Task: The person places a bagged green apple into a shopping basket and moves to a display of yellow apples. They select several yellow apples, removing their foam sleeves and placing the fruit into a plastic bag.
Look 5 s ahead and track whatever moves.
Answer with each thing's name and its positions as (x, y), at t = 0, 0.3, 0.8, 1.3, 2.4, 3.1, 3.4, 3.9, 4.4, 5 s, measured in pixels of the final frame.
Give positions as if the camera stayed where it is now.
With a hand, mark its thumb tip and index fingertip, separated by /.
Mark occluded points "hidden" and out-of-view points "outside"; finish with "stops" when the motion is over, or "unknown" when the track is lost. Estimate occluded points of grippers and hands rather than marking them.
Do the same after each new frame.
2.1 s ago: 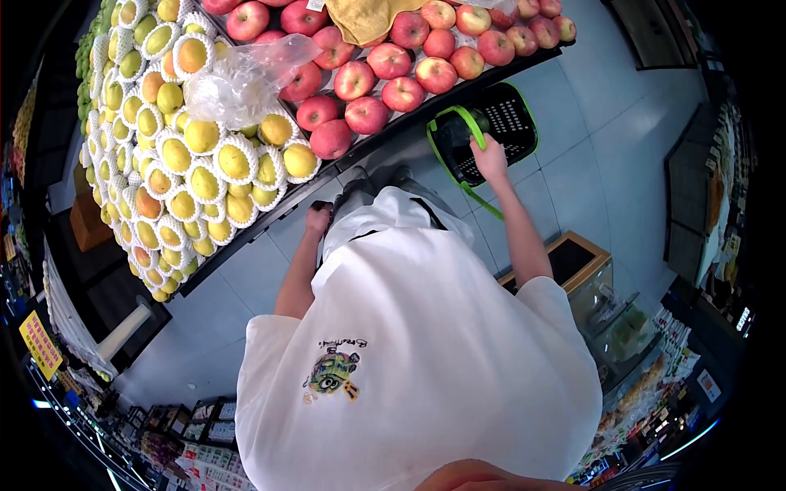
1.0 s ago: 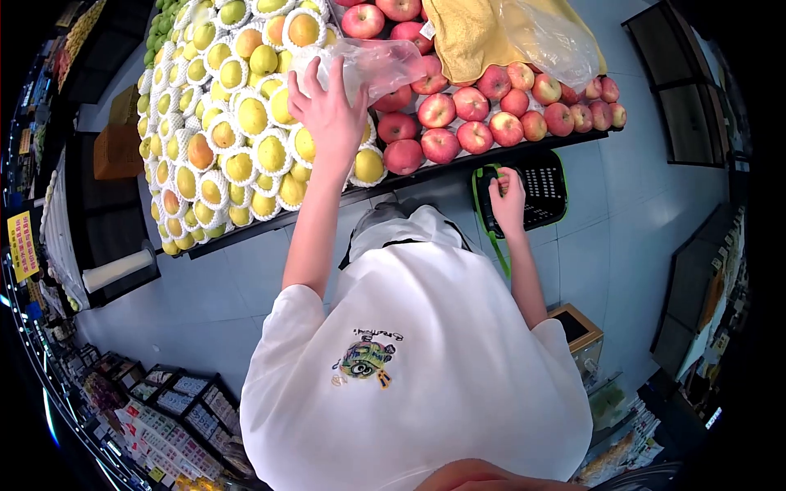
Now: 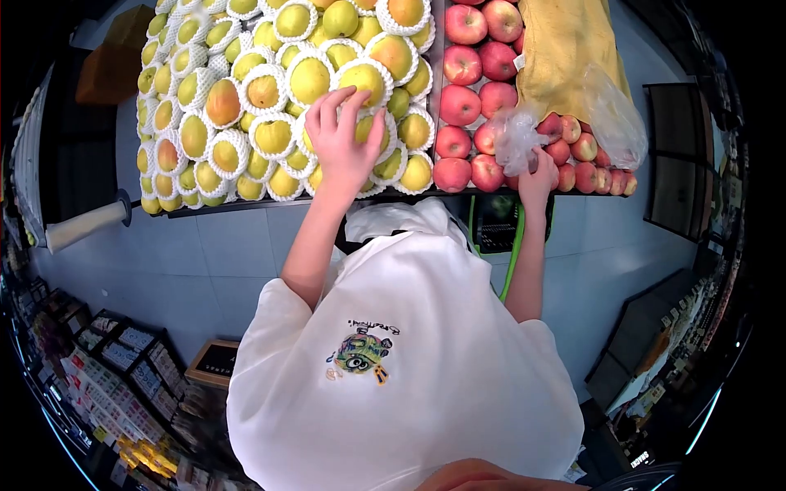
crumpled clear plastic bag: (518, 137) (521, 144) (508, 147) (496, 145) (508, 141) (526, 145) (537, 149) (535, 156) (522, 120) (524, 129)
yellow apple in foam sleeve: (361, 83) (367, 82) (358, 76) (341, 77) (367, 83) stops
left hand: (388, 120)/(380, 99) (394, 99)/(365, 52) (387, 90)/(358, 44) (386, 81)/(346, 51) (397, 93)/(367, 59) (370, 101)/(341, 74) (371, 104)/(338, 69) (398, 95)/(383, 51) (390, 89)/(382, 61) (380, 30)/(342, 4)
right hand: (527, 159)/(537, 146) (519, 163)/(527, 148) (515, 165)/(526, 149) (516, 165)/(526, 148) (547, 167)/(562, 155) (559, 168)/(563, 161) (569, 181)/(577, 167) (526, 181)/(554, 174) (521, 159)/(544, 152) (471, 131)/(498, 111)

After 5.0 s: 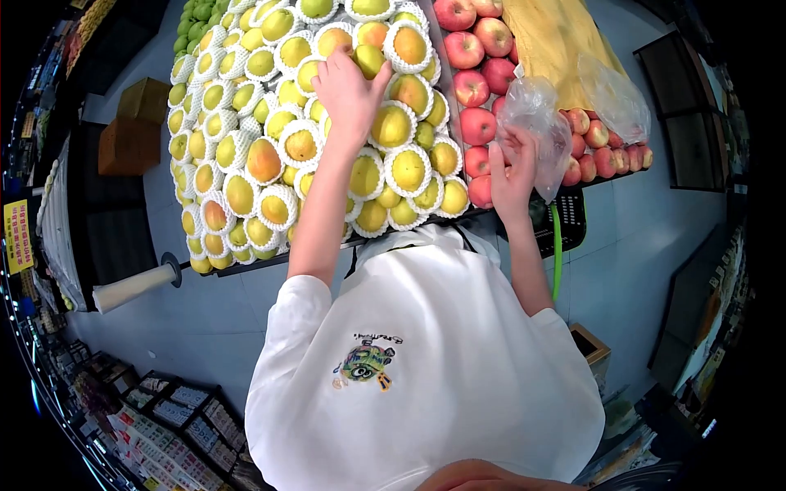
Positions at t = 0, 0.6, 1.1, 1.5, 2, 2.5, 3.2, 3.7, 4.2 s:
yellow apple in foam sleeve: (391, 125) (405, 122) (405, 128) (404, 132) (404, 139) stops
bare yellow-green apple: (367, 60) (467, 161) (461, 155) (471, 158) (464, 157) (419, 103) (410, 94) stops
yellow-orange apple in foam sleeve: (410, 95) (410, 95) (415, 92) (412, 90) (404, 90) (391, 85) (384, 86) (383, 88) (384, 66)
left hand: (394, 73)/(355, 55) (429, 128)/(398, 84) (444, 116)/(398, 88) (431, 116)/(394, 81) (425, 115)/(388, 84) (421, 105)/(377, 74) (418, 102)/(366, 72) (410, 107)/(364, 78) (410, 85)/(365, 55)
right hand: (494, 147)/(512, 123) (473, 158)/(478, 137) (460, 150)/(469, 135) (479, 153)/(477, 144) (471, 155)/(468, 141) (414, 123)/(432, 91) (418, 112)/(426, 81) (372, 52)/(402, 31) (421, 14)/(431, 7)

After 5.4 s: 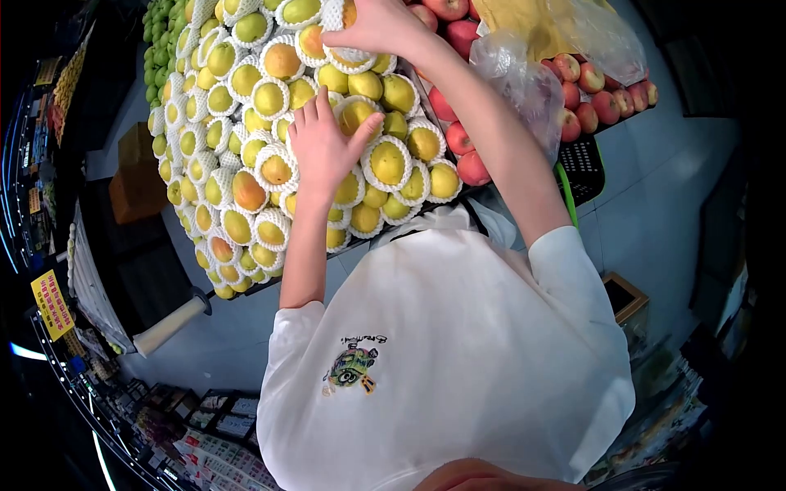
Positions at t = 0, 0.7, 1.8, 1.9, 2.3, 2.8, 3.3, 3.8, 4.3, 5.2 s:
orange-yellow apple in foam sleeve: (345, 15) (297, 79) stops
left hand: (373, 118)/(321, 86) (376, 142)/(347, 108) (376, 128)/(320, 101) (376, 127)/(320, 103) (385, 136)/(328, 105) (377, 131)/(331, 105) (383, 129)/(342, 104) (342, 155)/(318, 147) (332, 148)/(292, 118) (286, 175)/(253, 166)
right hand: (333, 29)/(344, 0) (294, 101)/(295, 68) (384, 112)/(377, 104) (385, 112)/(379, 101) (388, 113)/(386, 100) (372, 114)/(380, 98) (387, 104)/(391, 94) (398, 114)/(404, 95) (400, 127)/(404, 107) (404, 133)/(404, 118)

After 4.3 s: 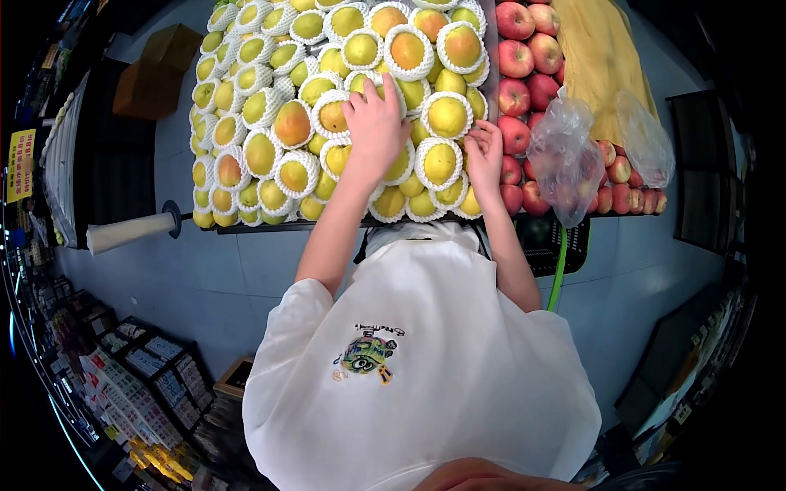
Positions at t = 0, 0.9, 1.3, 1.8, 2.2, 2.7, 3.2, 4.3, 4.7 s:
blushed yellow apple in foam sleeve: (333, 115) (337, 113) (339, 108) (325, 101) (340, 107) (340, 110) stops
left hand: (402, 124)/(385, 77) (350, 126)/(325, 100) (356, 132)/(331, 92) (339, 124)/(316, 86) (353, 134)/(340, 93) (352, 128)/(334, 92) (365, 155)/(327, 136) (325, 132)/(312, 116) (307, 144)/(293, 99)
right hand: (465, 136)/(476, 121) (464, 143)/(469, 130) (464, 144)/(466, 134) (466, 146)/(469, 137) (467, 147)/(469, 138) (467, 145)/(469, 137) (468, 145)/(471, 138) (395, 121)/(393, 104) (320, 134)/(315, 107)

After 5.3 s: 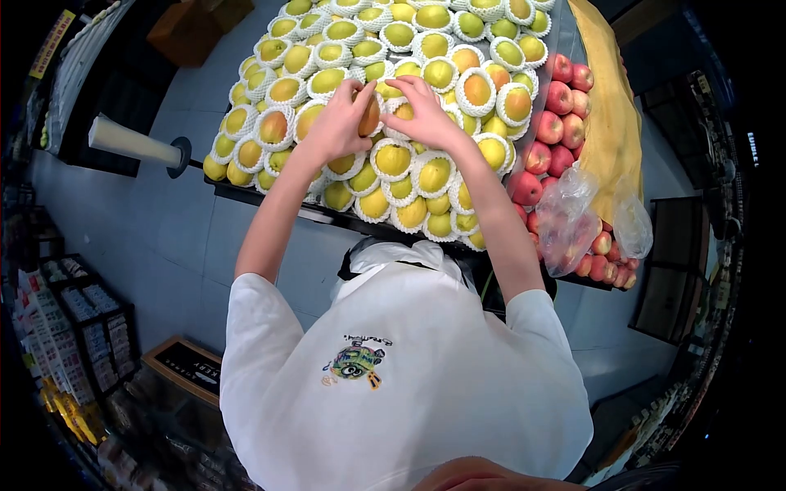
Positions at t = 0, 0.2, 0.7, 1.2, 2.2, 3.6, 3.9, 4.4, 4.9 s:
red-orange apple in foam sleeve: (367, 115) (383, 121) (403, 162) (411, 182) (396, 155) (362, 110) stops
left hand: (367, 141)/(376, 84) (386, 145)/(376, 70) (385, 146)/(386, 138) (391, 158)/(393, 150) (412, 178)/(380, 128) (375, 132)/(350, 92) (373, 125)/(345, 90) (373, 126)/(353, 93) (375, 124)/(352, 92)
right hand: (382, 123)/(391, 84) (375, 125)/(392, 88) (419, 160)/(402, 137) (415, 186)/(411, 147) (403, 161)/(407, 136) (386, 134)/(391, 105) (395, 138)/(394, 96) (434, 171)/(435, 128) (440, 172)/(442, 136)

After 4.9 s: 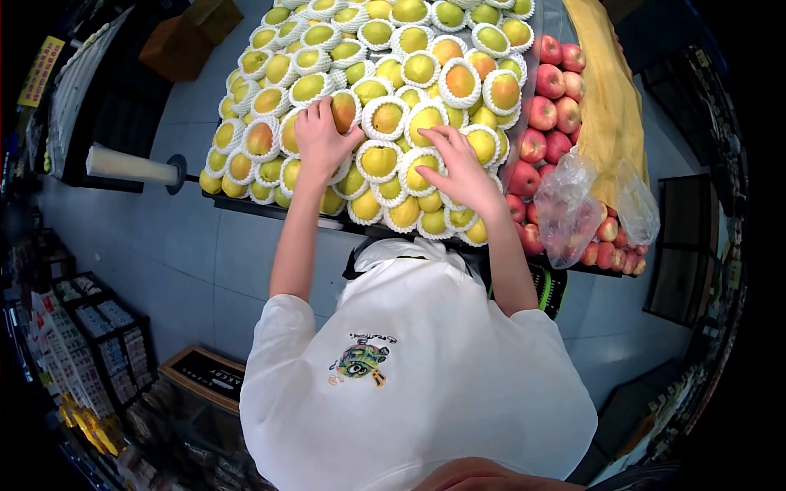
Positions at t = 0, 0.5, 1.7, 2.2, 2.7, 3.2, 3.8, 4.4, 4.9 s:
orange-yellow apple in foam sleeve: (459, 82) (459, 82) (459, 82) (459, 82) (459, 82) (459, 82) (459, 82) (429, 59) (421, 66)
small yellow apple in foam sleeve: (419, 69) (419, 69) (419, 69) (419, 69) (422, 66) (371, 40) (381, 49) stops
left hand: (357, 127)/(330, 98) (353, 139)/(325, 116) (329, 77)/(291, 72) (336, 59)/(303, 51) (437, 84)/(421, 52) (379, 55)/(377, 24) (378, 64)/(389, 37) (379, 65)/(387, 37) (394, 59)/(388, 30)
right hand: (423, 170)/(422, 133) (423, 176)/(427, 139) (434, 192)/(440, 166) (437, 191)/(440, 169) (439, 192)/(442, 170) (438, 188)/(442, 170) (450, 130)/(468, 108) (414, 66)/(445, 48) (486, 59)/(514, 48)

